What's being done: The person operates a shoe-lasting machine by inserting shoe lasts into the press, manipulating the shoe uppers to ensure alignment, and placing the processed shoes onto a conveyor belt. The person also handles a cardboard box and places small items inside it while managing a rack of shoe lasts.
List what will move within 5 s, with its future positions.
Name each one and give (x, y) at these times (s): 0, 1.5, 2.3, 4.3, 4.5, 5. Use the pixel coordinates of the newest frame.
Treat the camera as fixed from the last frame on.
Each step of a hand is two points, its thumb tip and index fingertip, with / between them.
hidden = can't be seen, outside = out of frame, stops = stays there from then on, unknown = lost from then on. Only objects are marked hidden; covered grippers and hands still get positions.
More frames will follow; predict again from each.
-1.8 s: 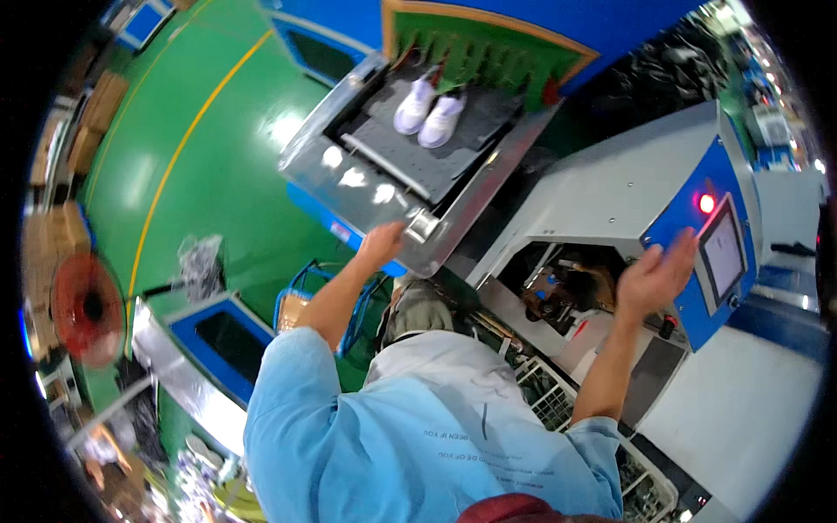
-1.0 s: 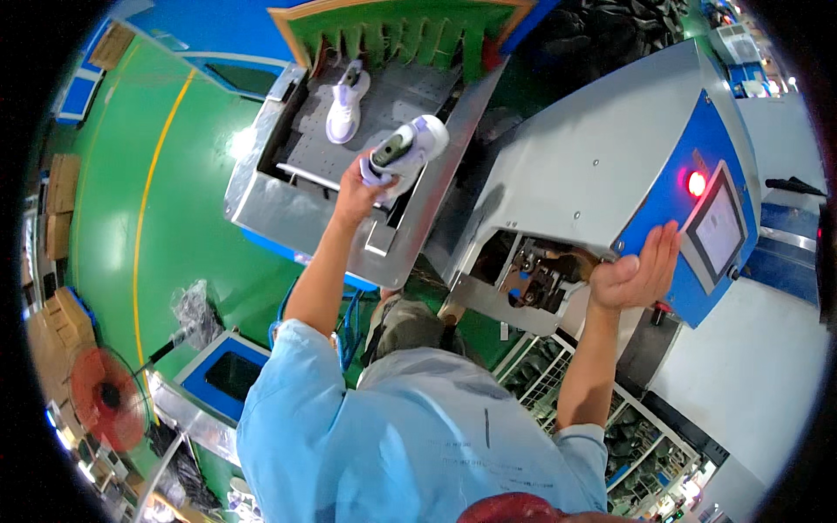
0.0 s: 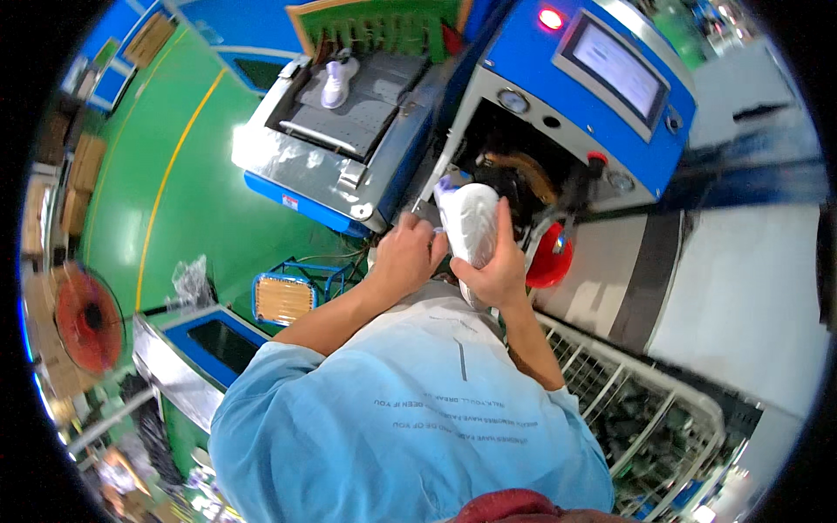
white and lavender sneaker: (468, 229) (506, 216) (506, 233) (464, 290) (397, 267) (284, 154)
left hand: (440, 235)/(428, 229) (479, 233)/(485, 240) (462, 220)/(464, 238) (485, 282)/(499, 263) (400, 242)/(417, 221) (297, 194)/(302, 186)
right hand: (462, 261)/(505, 202) (491, 221)/(535, 192) (484, 257)/(525, 236) (558, 494)/(556, 499) (586, 423)/(589, 428) (541, 96)/(556, 72)

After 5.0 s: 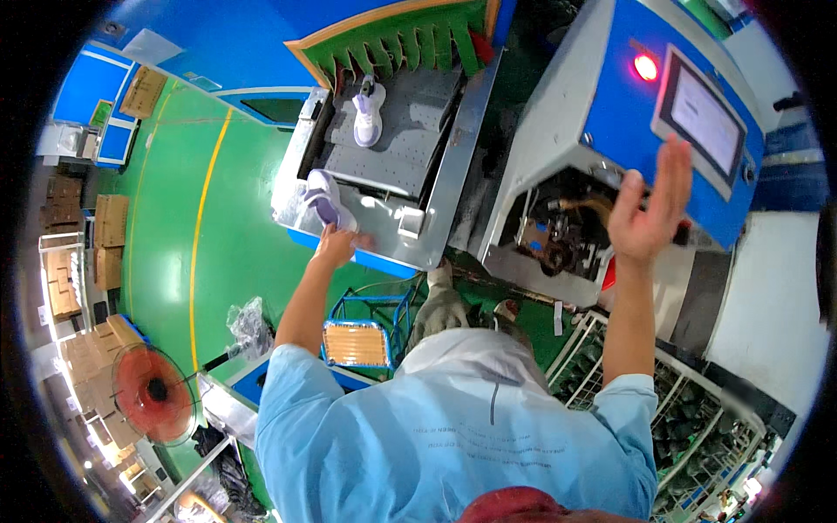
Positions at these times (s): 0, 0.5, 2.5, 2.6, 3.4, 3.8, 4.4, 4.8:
white and lavender sneaker: (369, 115) (357, 104) (604, 335) (605, 332) (589, 244) (594, 255) (523, 354) (522, 353)
dark green shoe last: (368, 86) (353, 92) hidden hidden hidden hidden (561, 266) (553, 241)
left hand: (350, 248)/(353, 238) (375, 116)/(358, 117) (556, 332)/(554, 322) (557, 329)/(555, 319) (527, 268)/(524, 273) (528, 263)/(525, 270) (515, 297)/(521, 306) (522, 296)/(524, 297)
right hand: (636, 171)/(654, 144) (607, 167)/(623, 132) (595, 323)/(599, 295) (597, 319)/(605, 292) (575, 245)/(605, 221) (576, 266)/(611, 248) (555, 343)/(577, 329) (564, 273)/(567, 257)

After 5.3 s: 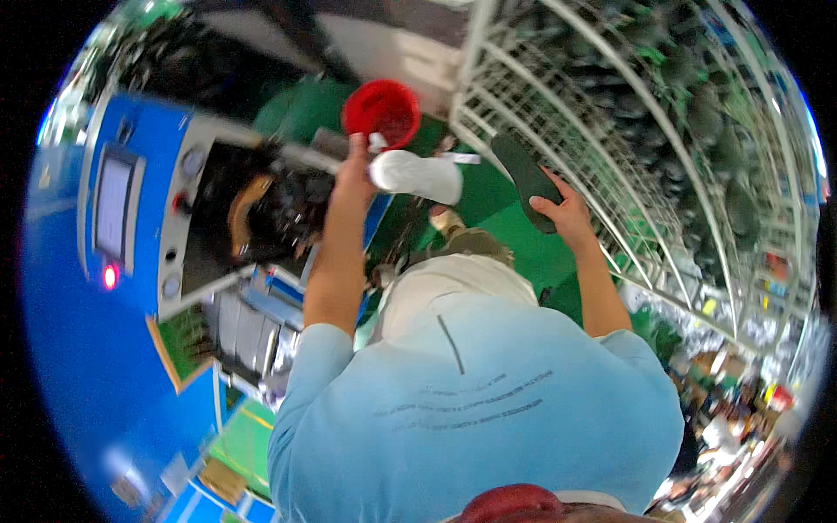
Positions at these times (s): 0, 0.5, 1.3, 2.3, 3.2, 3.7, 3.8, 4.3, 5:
white and lavender sneaker: (275, 386) (275, 386) (275, 386) (332, 423) hidden hidden hidden hidden hidden
white and lavender sneaker: (416, 175) (444, 206) (318, 332) (347, 427) hidden hidden hidden hidden hidden
white and lavender sneaker: (208, 290) (208, 290) (208, 290) (208, 290) (208, 290) (221, 294) (217, 294) (242, 350) (249, 297)
dark green shoe last: (527, 180) (683, 215) hidden hidden hidden hidden hidden hidden hidden
dark green shoe last: hidden hidden hidden hidden (184, 372) (178, 329) (178, 329) hidden hidden
left hand: (355, 139)/(374, 144) (429, 180)/(422, 179) (323, 356)/(313, 343) (358, 407)/(336, 418) (359, 370)/(359, 369) (234, 288)/(227, 301) (233, 286)/(228, 297) (255, 358)/(253, 339) (274, 306)/(275, 311)
right hand: (529, 198)/(537, 172) (675, 210)/(698, 221) (594, 127)/(606, 130) (331, 228)/(319, 216) (167, 282)/(151, 278) (168, 285)/(149, 265) (170, 287)/(149, 265) (195, 312)/(167, 289) (290, 312)/(239, 251)

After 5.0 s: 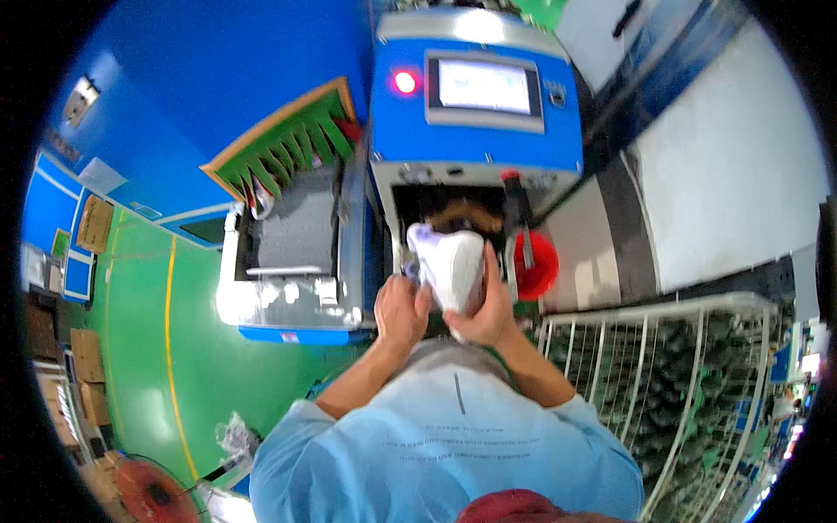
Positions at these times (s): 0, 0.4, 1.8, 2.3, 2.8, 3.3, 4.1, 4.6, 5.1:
white and lavender sneaker: (449, 268) (529, 306) (487, 337) (393, 331) (419, 303) (473, 321) (496, 327) (492, 326) (502, 334)
dark green shoe last: hidden (564, 288) (481, 337) hidden hidden hidden hidden hidden hidden
left hand: (428, 288)/(413, 287) (437, 286)/(448, 301) (394, 304)/(424, 314) (375, 305)/(398, 310) (359, 284)/(373, 285) (425, 282)/(422, 286) (443, 283)/(431, 273) (439, 283)/(428, 268) (443, 298)/(441, 289)
right hand: (450, 313)/(487, 245) (537, 316)/(517, 276) (501, 374)/(522, 298) (420, 360)/(420, 300) (418, 318)/(421, 255) (473, 322)/(471, 275) (499, 327)/(497, 280) (488, 331)/(500, 274) (503, 331)/(508, 290)

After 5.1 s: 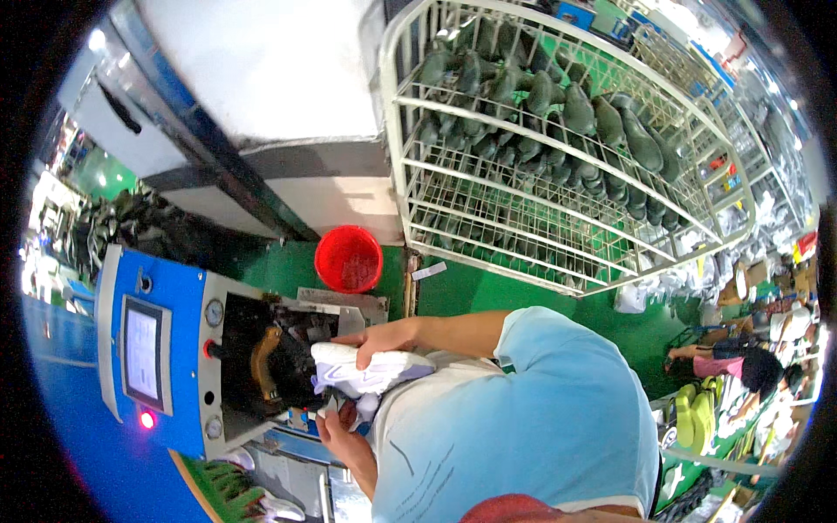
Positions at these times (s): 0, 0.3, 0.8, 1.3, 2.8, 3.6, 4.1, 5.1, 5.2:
white and lavender sneaker: (366, 371) (361, 364) (328, 367) (302, 369) (344, 378) (304, 361) (295, 367) (322, 378) (322, 381)
left hand: (330, 413)/(326, 406) (362, 423)/(355, 410) (355, 409)/(349, 396) (336, 388)/(340, 379) (360, 423)/(354, 417) (342, 369)/(342, 360) (353, 388)/(361, 381) (286, 348)/(270, 363) (278, 355)/(270, 369)
right hand: (363, 369)/(331, 344) (365, 356)/(347, 346) (326, 363)/(300, 332) (310, 382)/(268, 354) (348, 361)/(333, 357) (314, 379)/(272, 361) (308, 385)/(273, 374) (313, 395)/(299, 363) (310, 397)/(296, 366)

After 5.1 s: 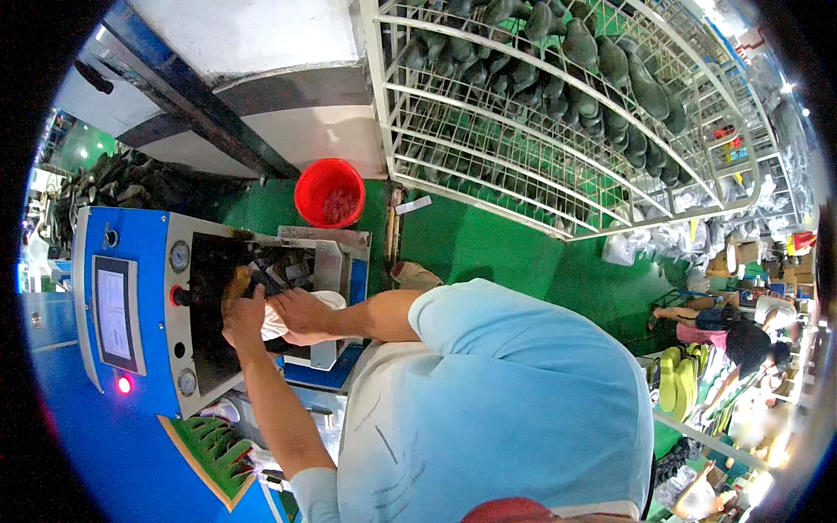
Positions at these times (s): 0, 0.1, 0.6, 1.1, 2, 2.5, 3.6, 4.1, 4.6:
white and lavender sneaker: (298, 316) (298, 320) (291, 323) (303, 308) (358, 360) (348, 329) (351, 406) (333, 464) hidden
dark green shoe last: hidden hidden hidden hidden (285, 327) (417, 166) hidden hidden hidden
left hand: (260, 286)/(246, 304) (253, 294)/(246, 311) (255, 311)/(252, 330) (274, 316)/(273, 333) (323, 374)/(339, 367) (326, 344)/(340, 347) (342, 437)/(349, 432) (334, 461)/(340, 464) (265, 444)/(265, 457)
right hand: (289, 335)/(274, 301) (285, 338)/(271, 305) (294, 348)/(275, 312) (313, 338)/(291, 311) (290, 343)/(287, 306) (412, 189)/(427, 169) (334, 219)/(334, 218) (175, 388)/(157, 373) (189, 389)/(161, 368)

